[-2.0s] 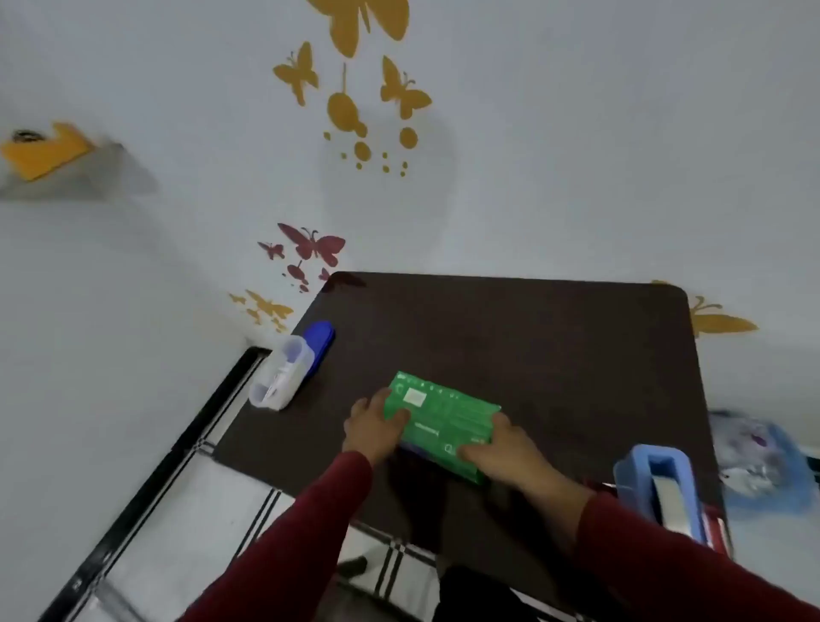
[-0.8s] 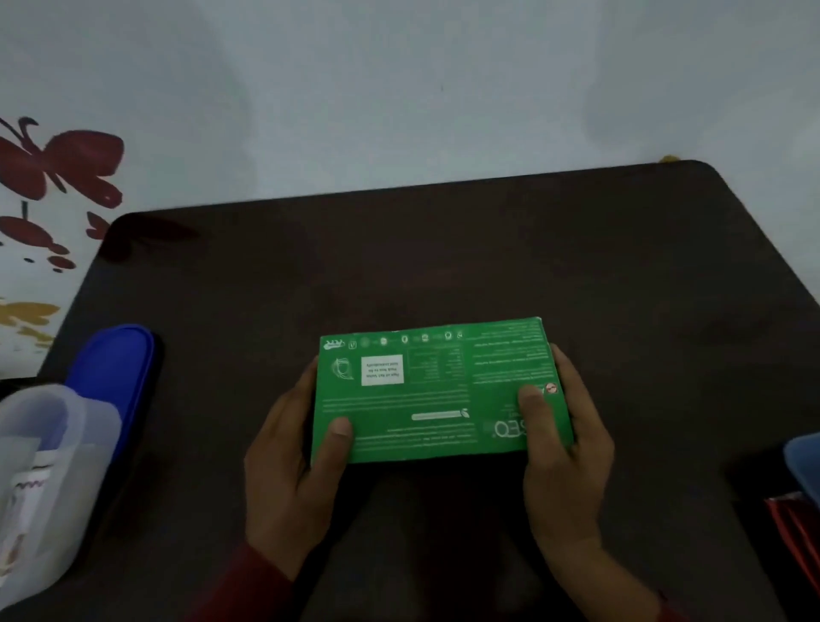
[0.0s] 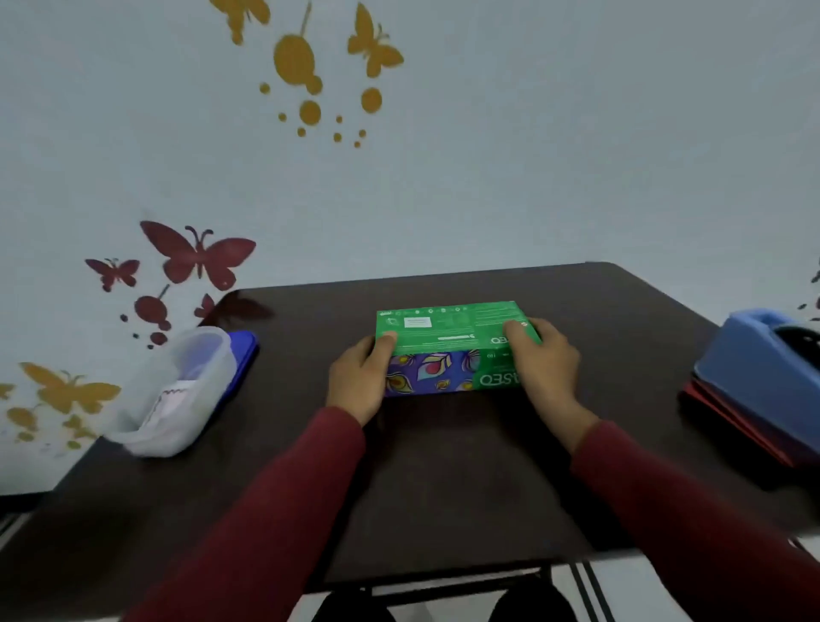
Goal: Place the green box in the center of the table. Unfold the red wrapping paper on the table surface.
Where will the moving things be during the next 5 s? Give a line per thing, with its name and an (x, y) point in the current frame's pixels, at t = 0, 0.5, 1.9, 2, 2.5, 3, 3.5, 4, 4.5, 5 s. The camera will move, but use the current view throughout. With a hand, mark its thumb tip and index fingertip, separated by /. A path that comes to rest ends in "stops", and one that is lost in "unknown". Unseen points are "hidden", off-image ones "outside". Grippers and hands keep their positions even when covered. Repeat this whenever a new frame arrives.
green tissue box: (451, 346) (431, 341) (431, 341) (431, 341) (437, 350) (295, 411) (118, 481) (167, 495) stops
red and silver wrapping paper: (737, 421) (737, 421) (737, 421) (737, 421) (737, 421) (737, 421) (737, 421) (737, 421) (780, 438) (738, 422)
blue tape dispenser: (765, 378) (765, 378) (765, 378) (765, 378) (765, 378) (765, 378) (765, 378) (765, 378) (819, 402) (810, 398)
clear plastic container: (173, 391) (173, 391) (202, 337) (202, 328) stops
blue plastic lid: (238, 357) (238, 357) (244, 321) stops
left hand: (389, 334)/(404, 343) (357, 325)/(361, 335) (183, 293)/(184, 304) (201, 277)/(206, 287) (430, 311)/(420, 310) (301, 351)/(270, 378) (143, 400)/(118, 425) (430, 354)/(427, 348) (744, 398)/(713, 396) (679, 364)/(674, 372)
right hand: (513, 322)/(513, 322) (454, 323)/(461, 302) (243, 308)/(237, 316) (253, 295)/(246, 304) (450, 335)/(481, 352) (337, 382)/(340, 367) (180, 429)/(182, 415) (452, 367)/(455, 336) (807, 385)/(786, 301) (782, 394)/(777, 321)

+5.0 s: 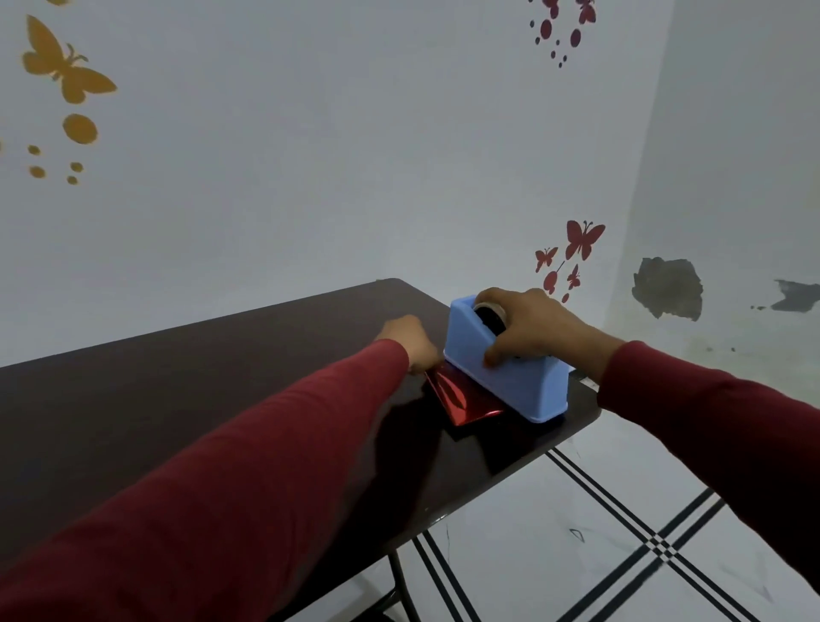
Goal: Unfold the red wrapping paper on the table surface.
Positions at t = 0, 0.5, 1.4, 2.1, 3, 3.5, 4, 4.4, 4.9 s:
red and silver wrapping paper: (461, 395) (210, 331) (95, 314) (93, 323) (117, 434) (114, 442) (126, 464) (137, 495) (134, 523)
blue tape dispenser: (505, 362) (332, 363) (257, 391) stops
left hand: (425, 357)/(422, 365) (115, 275)/(117, 295) (66, 229)/(75, 216) (5, 346)/(3, 318) (59, 420)/(50, 410) (74, 348)/(85, 372) (120, 408)/(118, 393) (131, 427)/(120, 413) (140, 413)/(141, 404)
right hand: (485, 364)/(477, 307) (325, 360)/(340, 318) (160, 286)/(143, 224) (208, 290)/(184, 280) (170, 396)/(167, 377) (162, 372)/(156, 371) (188, 485)/(185, 474) (118, 441)/(118, 409) (109, 500)/(122, 452)

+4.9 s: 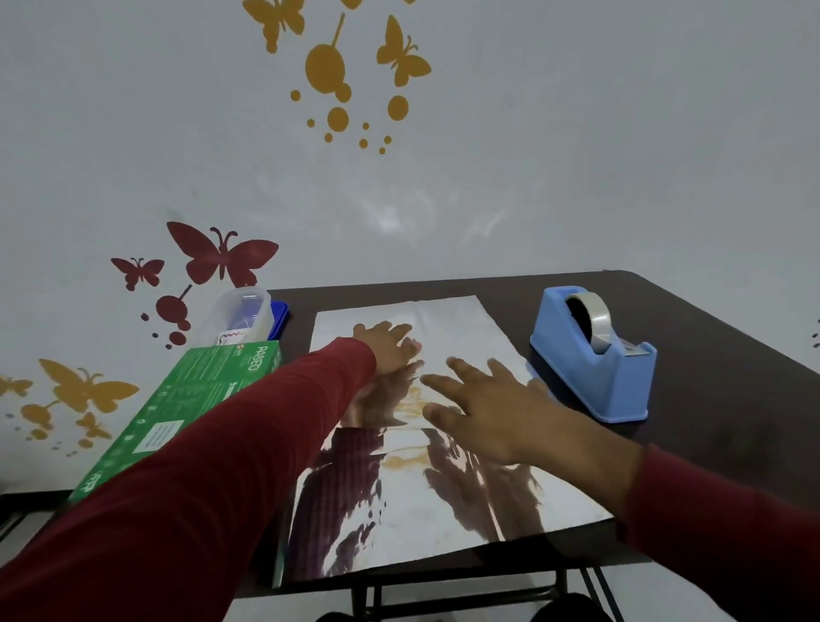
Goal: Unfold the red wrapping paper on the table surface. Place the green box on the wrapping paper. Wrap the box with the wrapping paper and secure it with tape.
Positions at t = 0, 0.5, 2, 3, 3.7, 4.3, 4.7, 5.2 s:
green tissue box: (186, 404) (186, 404) (344, 339) (418, 364) (427, 382) stops
red and silver wrapping paper: (423, 430) (429, 423) (444, 446) (444, 446) (444, 446) (444, 446) (421, 451) (426, 412)
left hand: (418, 345)/(411, 338) (426, 342)/(415, 331) (322, 373)/(324, 271) (393, 374)/(396, 316) (539, 328)/(555, 302) (375, 295)/(381, 282) (358, 308)/(364, 306) (360, 268)/(364, 264)
right hand: (428, 405)/(424, 372) (445, 383)/(447, 360) (387, 294)/(401, 308) (481, 325)/(505, 355) (590, 320)/(586, 337) (458, 288)/(450, 288) (457, 304)/(450, 301) (473, 269)/(461, 258)

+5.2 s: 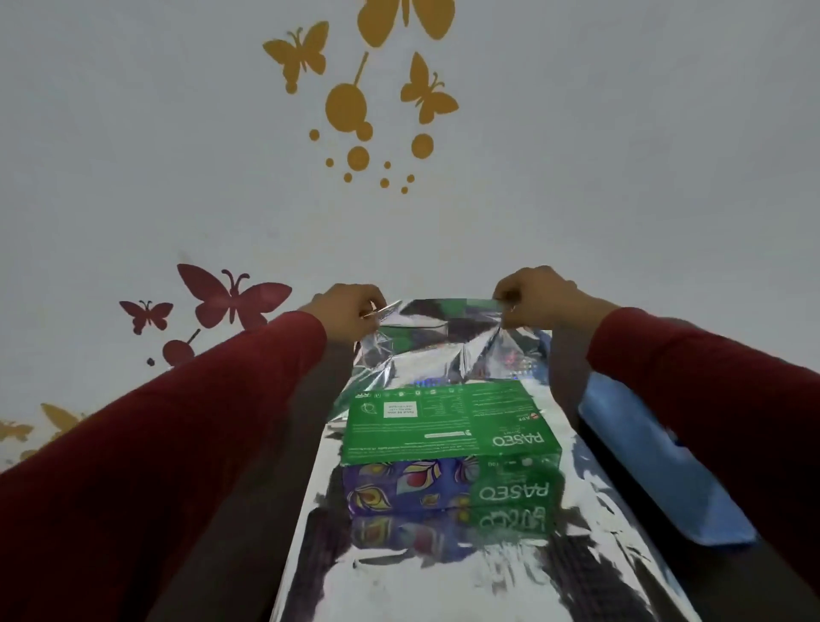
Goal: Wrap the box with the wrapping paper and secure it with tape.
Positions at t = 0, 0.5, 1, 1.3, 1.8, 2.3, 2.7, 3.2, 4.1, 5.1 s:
red and silver wrapping paper: (461, 526) outside (473, 586) (468, 590) (485, 599) (495, 596) (450, 575) (451, 557) (473, 563) (499, 539)
left hand: (378, 322)/(383, 316) (330, 397)/(329, 387) (302, 482)/(319, 473) (310, 508)/(319, 485) (491, 476)/(494, 461) (471, 481)/(477, 457) (331, 416)/(310, 446) (352, 434)/(331, 438) (397, 446)/(385, 401) (511, 459)/(509, 444)
right hand: (508, 324)/(494, 310) (582, 370)/(558, 392) (604, 502)/(581, 475) (605, 505)/(579, 490) (596, 497)/(574, 483) (543, 455)/(531, 456) (537, 452)/(525, 455) (537, 451)/(524, 437) (550, 463)/(542, 436) (702, 445)/(719, 459)

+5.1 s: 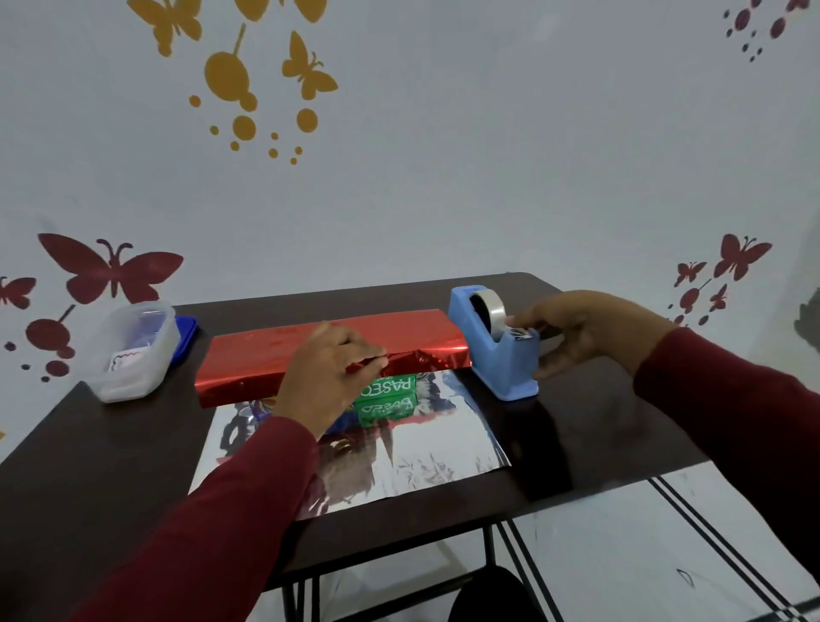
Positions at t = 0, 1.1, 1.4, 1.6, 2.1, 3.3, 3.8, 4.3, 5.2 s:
red and silver wrapping paper: (372, 410) (363, 417) (357, 416) (357, 417) (354, 420) (362, 416) (327, 359) stops
piece of clear tape: hidden (515, 337) (413, 361) (402, 367) (398, 375) hidden hidden hidden hidden
piece of clear tape: hidden hidden hidden hidden hidden hidden hidden (515, 336) (492, 329)
left hand: (382, 360)/(382, 352) (384, 361)/(382, 353) (383, 362)/(380, 352) (383, 361)/(380, 351) (382, 360)/(381, 352) (388, 355)/(388, 341) (479, 339)/(483, 300) (482, 348)/(497, 299) (376, 341)/(386, 336)
right hand: (505, 336)/(516, 344) (528, 344)/(519, 342) (414, 359)/(420, 332) (404, 368)/(426, 325) (399, 379)/(441, 321) (462, 350)/(473, 352) (502, 333)/(512, 340) (513, 345)/(515, 350) (493, 333)/(485, 333)

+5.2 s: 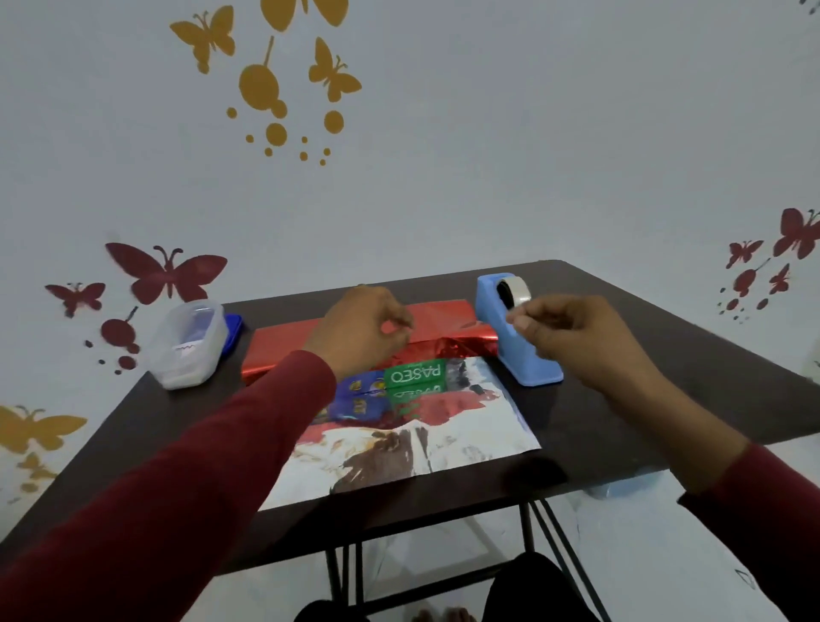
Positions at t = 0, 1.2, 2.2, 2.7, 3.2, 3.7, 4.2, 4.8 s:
red and silver wrapping paper: (391, 398) (373, 401) (351, 343) (351, 343) (351, 343) (351, 343) (351, 343) (388, 381)
piece of clear tape: (515, 314) (385, 371) hidden hidden hidden hidden hidden hidden
piece of clear tape: hidden hidden hidden hidden (540, 327) (552, 342) (398, 350) (321, 376)
left hand: (403, 330)/(412, 325) (336, 356)/(344, 347) (440, 341)/(448, 311) (498, 312)/(513, 267) (497, 326)/(525, 298) (499, 326)/(524, 295) (340, 338)/(354, 329) (296, 371)/(307, 350)
right hand: (516, 318)/(509, 319) (384, 366)/(396, 312) (535, 295)/(547, 311) (527, 306)/(527, 312) (542, 340)/(544, 340) (556, 341)/(554, 351) (407, 353)/(399, 342) (324, 376)/(344, 347)

